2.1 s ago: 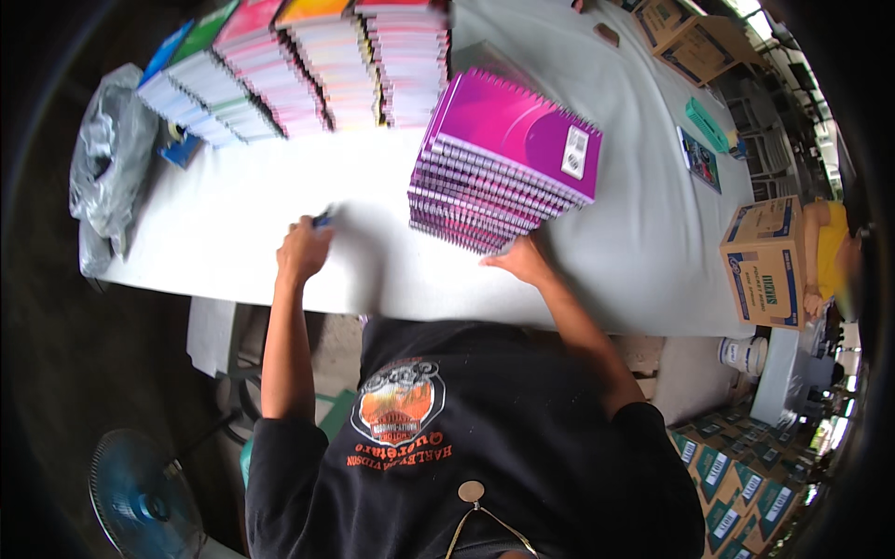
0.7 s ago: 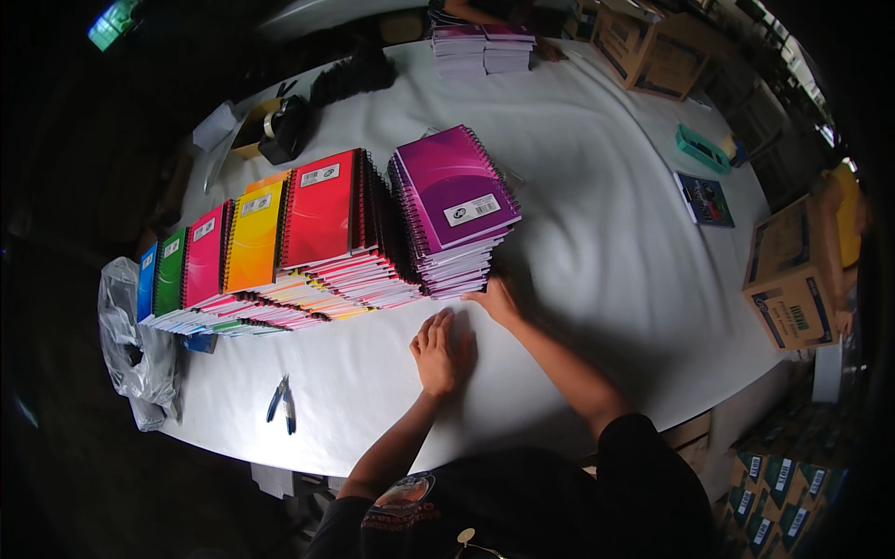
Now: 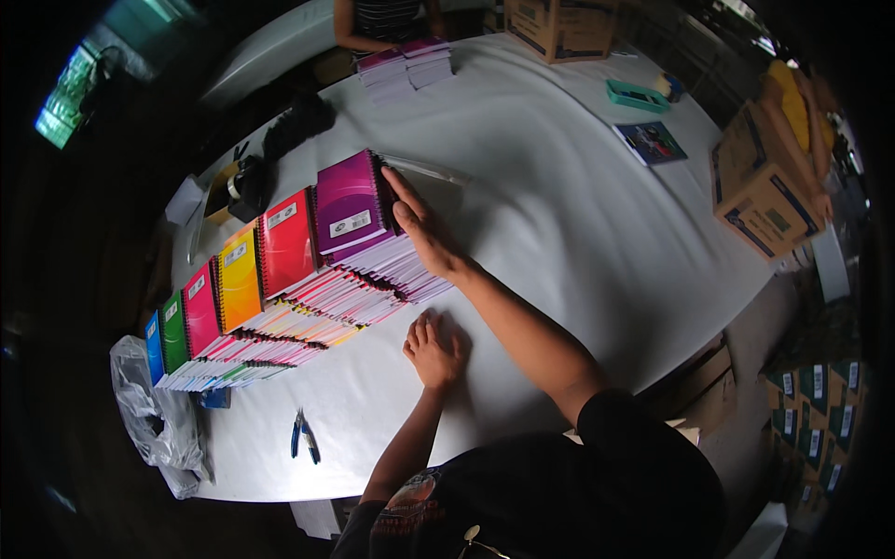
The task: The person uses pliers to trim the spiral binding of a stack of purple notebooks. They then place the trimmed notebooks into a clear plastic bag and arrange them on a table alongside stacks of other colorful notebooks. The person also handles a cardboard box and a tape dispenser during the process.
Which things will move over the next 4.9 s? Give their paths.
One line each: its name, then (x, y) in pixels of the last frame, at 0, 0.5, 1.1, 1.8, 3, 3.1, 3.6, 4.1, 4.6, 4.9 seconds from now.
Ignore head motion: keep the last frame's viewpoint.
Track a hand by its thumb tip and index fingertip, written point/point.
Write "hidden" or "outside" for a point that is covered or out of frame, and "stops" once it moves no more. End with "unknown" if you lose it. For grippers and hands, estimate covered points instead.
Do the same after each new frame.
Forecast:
blue-handled pliers: (303, 435) (303, 435) (303, 435) (303, 435) (303, 435) (303, 435) (302, 444) (215, 456) stops
tall stack of purple notebooks: (366, 224) (384, 245) stops
open plain cardboard box: (626, 452) (626, 452) (626, 452) (609, 464) hidden hidden hidden hidden (614, 485) (614, 485)
clear plastic bag: hidden hidden hidden hidden (394, 448) (400, 453) (349, 446) (263, 431) (269, 421) (291, 455)
flat stack of clear plastic bags: (436, 193) (436, 193) (436, 193) hidden (431, 195) (452, 175) (532, 228) (563, 276) stops
blue tape dispenser: (214, 398) (214, 398) (214, 398) (214, 398) (214, 398) (214, 398) (214, 398) (214, 398) (227, 407) (231, 435)
left hand: (454, 334)/(436, 316) (460, 317)/(429, 296) (555, 413)/(570, 384) (523, 412)/(532, 371) (376, 446)/(399, 444) (386, 458)/(407, 455) (341, 453)/(334, 453) (245, 418)/(239, 416) (253, 417)/(246, 415) (283, 460)/(296, 446)
right hand: (400, 205)/(391, 169) (530, 444)/(552, 424) (596, 457)/(600, 455) (598, 437)/(593, 436) (465, 200)/(475, 187) (456, 183)/(472, 165) (573, 230)/(579, 221) (458, 399)/(463, 365) outside (320, 491)/(314, 441)

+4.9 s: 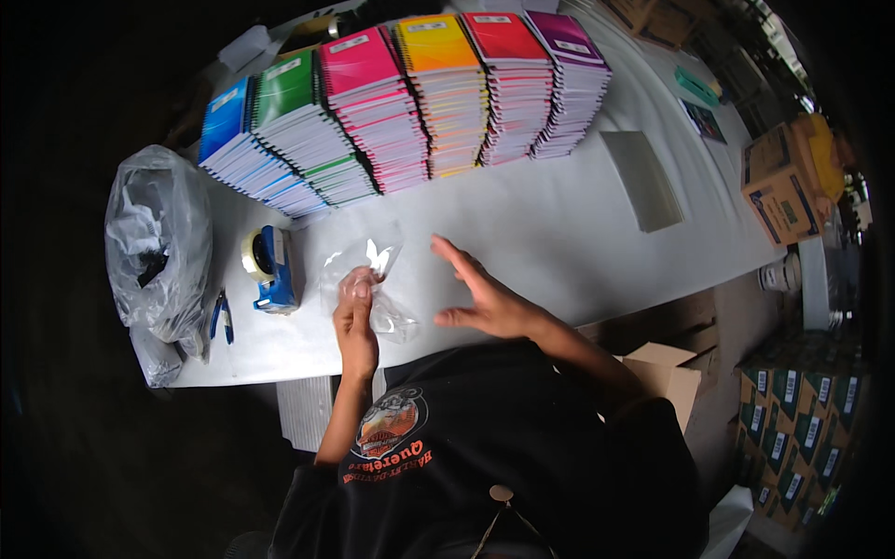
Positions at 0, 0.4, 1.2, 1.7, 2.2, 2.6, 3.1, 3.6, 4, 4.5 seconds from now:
clear plastic bag: (371, 286) (419, 275) (433, 244) (433, 253) (476, 261) (432, 253) stops
left hand: (363, 289)/(377, 276) (403, 232)/(433, 221) (454, 300)/(429, 260) (440, 321)/(414, 282) (439, 315)/(415, 279) (436, 309)/(417, 274) (422, 266)/(391, 236) (439, 319)/(400, 281) (348, 330)/(298, 313) outside
right hand: (435, 316)/(436, 249) (477, 234)/(477, 229) (466, 266)/(488, 220) (488, 229)/(510, 204) (514, 166)/(511, 146) (455, 261)/(462, 218) (474, 241)/(493, 200) unknown

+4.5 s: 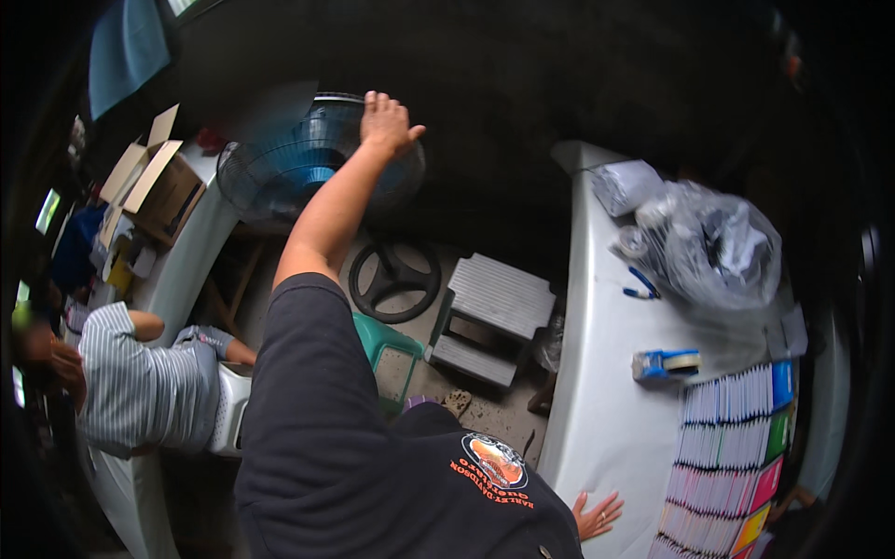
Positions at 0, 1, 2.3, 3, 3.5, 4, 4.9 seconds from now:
pair of purple spiral notebooks: hidden hidden outside outside hidden (627, 474) (667, 489)
left hand: (429, 130)/(407, 107) (395, 181)/(392, 177) (571, 468)/(605, 453) (626, 553)/(652, 557) (637, 489)/(659, 490) (570, 486)/(600, 468) (656, 476)/(656, 470)
right hand: (586, 497)/(619, 496) (588, 499)/(620, 498) (623, 533)/(636, 543) outside unknown

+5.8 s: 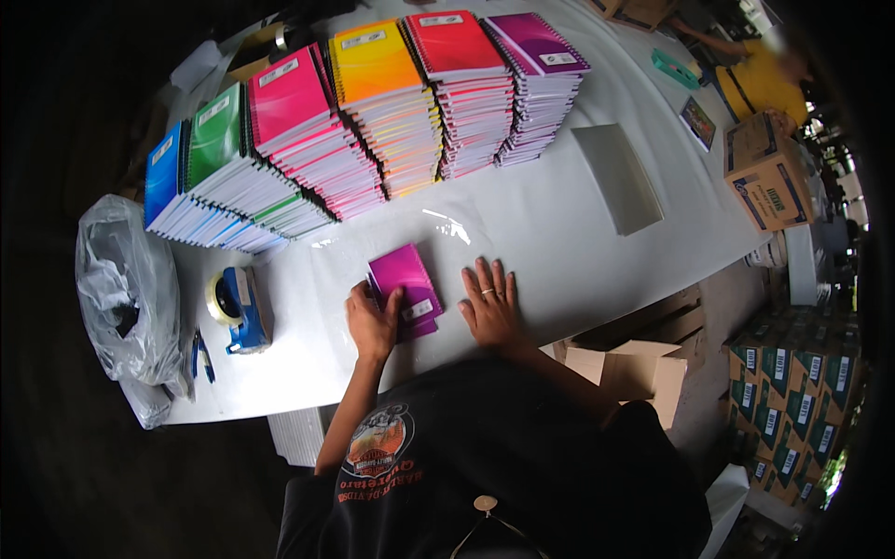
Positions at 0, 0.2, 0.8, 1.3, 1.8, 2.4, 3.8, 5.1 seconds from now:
yellow spiral notebook: (373, 60) (373, 60) (253, 130) (325, 286) (372, 329) (372, 329) (372, 329) (375, 270)
red spiral notebook: hidden hidden (510, 33) (428, 199) (369, 264) (342, 303) (305, 313) (400, 283)
red spiral notebook: (450, 42) (450, 42) (543, 15) (440, 181) (389, 217) (400, 296) (388, 314) (426, 327)
left hand: (398, 289)/(373, 284) (408, 212)/(368, 165) (238, 168)/(238, 145) (371, 328)/(348, 301) (343, 273)/(344, 261) (341, 349)/(337, 335) (342, 362)/(324, 340) (395, 307)/(360, 280)
right hand: (466, 302)/(473, 268) (491, 140)/(494, 97) (541, 63)/(546, 35) (477, 227)/(481, 203) (432, 250)/(418, 235) (419, 331)/(410, 312) (401, 299)/(389, 304) (419, 292)/(425, 258)

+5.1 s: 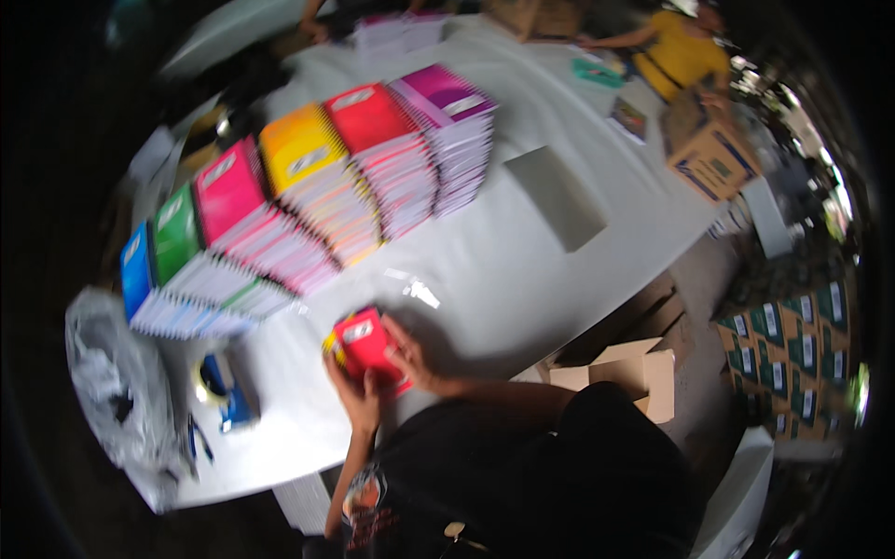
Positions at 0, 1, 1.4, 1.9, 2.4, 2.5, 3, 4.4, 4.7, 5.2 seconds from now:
pair of purple spiral notebooks: hidden (368, 325) (365, 333) (373, 350) (360, 323) (363, 322) (375, 317) (347, 375) (354, 370) hidden
yellow spiral notebook: (331, 342) (325, 363) (323, 372) (338, 370) (322, 350) (322, 347) (336, 344) (330, 397) (342, 389) hidden
red spiral notebook: (366, 347) (375, 365) (379, 372) (388, 383) (377, 370) (378, 369) (381, 365) (363, 383) (369, 381) (355, 356)
red spiral notebook: (399, 383) (409, 398) (417, 401) hidden hidden hidden hidden (364, 376) (370, 374) hidden
left hand: (366, 370)/(329, 351) (376, 393)/(334, 363) (371, 375)/(350, 357) (401, 396)/(349, 368) (369, 425)/(330, 403) (360, 429)/(327, 406) (333, 431)/(311, 408) (368, 382)/(343, 365) (367, 388)/(344, 363) (352, 401)/(319, 362)
right hand: (386, 352)/(386, 319) (381, 359)/(382, 317) (377, 365)/(376, 326) (390, 378)/(387, 353) (377, 355)/(377, 340) (377, 354)/(378, 338) (383, 346)/(388, 330) (359, 389)/(363, 360) (364, 382)/(365, 357) (355, 364)/(358, 358)

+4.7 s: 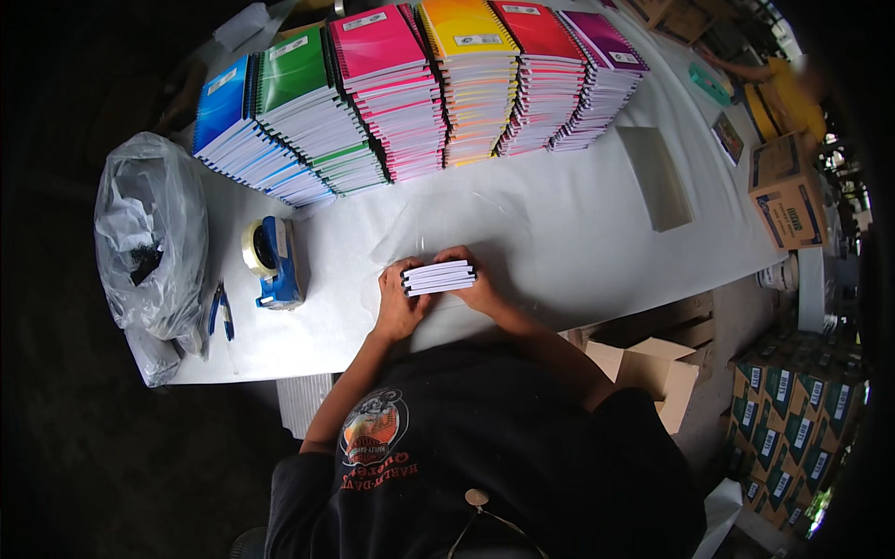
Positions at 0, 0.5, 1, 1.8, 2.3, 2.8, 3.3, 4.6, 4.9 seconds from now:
red spiral notebook: (441, 286) (437, 256) (441, 250) (453, 255) (446, 254) (448, 260) (448, 260) hidden hidden
pink spiral notebook: (378, 43) (378, 43) (378, 43) (378, 43) (378, 43) (378, 43) (460, 168) (470, 255) (470, 255)
green spiral notebook: (294, 67) (294, 67) (294, 67) (294, 67) (294, 67) (294, 67) (294, 67) (436, 258) (430, 261)
blue spiral notebook: (221, 102) (221, 102) (221, 102) (221, 102) (221, 102) (221, 102) (221, 102) (221, 102) (211, 141)
left hand: (430, 295)/(416, 263) (412, 304)/(391, 253) (413, 303)/(383, 267) (414, 287)/(387, 250) (425, 277)/(415, 240) (397, 138)/(387, 87) (400, 137)/(409, 115) (255, 163)/(236, 108) (199, 199)/(190, 191)
right hand: (433, 287)/(443, 261) (434, 264)/(433, 261) (435, 258)/(440, 259) (472, 248)/(481, 223) (465, 258)/(479, 224) (500, 212)/(502, 183) (552, 149)/(482, 165) (456, 262)/(469, 240) (475, 244)/(469, 241)

